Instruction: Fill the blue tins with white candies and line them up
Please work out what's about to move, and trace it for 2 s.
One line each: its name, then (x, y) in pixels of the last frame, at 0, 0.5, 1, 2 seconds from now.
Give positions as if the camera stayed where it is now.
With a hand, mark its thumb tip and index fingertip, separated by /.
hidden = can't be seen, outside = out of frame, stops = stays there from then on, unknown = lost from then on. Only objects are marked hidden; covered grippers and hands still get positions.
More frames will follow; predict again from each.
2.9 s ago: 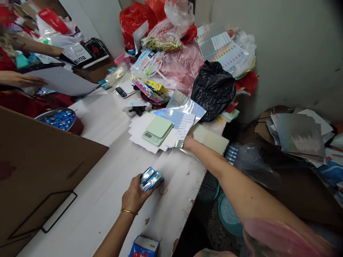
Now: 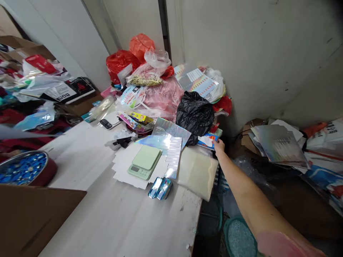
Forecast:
blue and red tissue packet: (208, 141) (205, 136) (205, 139) (194, 173)
right hand: (214, 141)/(215, 139) (209, 137)/(212, 133) (204, 144)/(205, 145) (160, 255)/(162, 228)

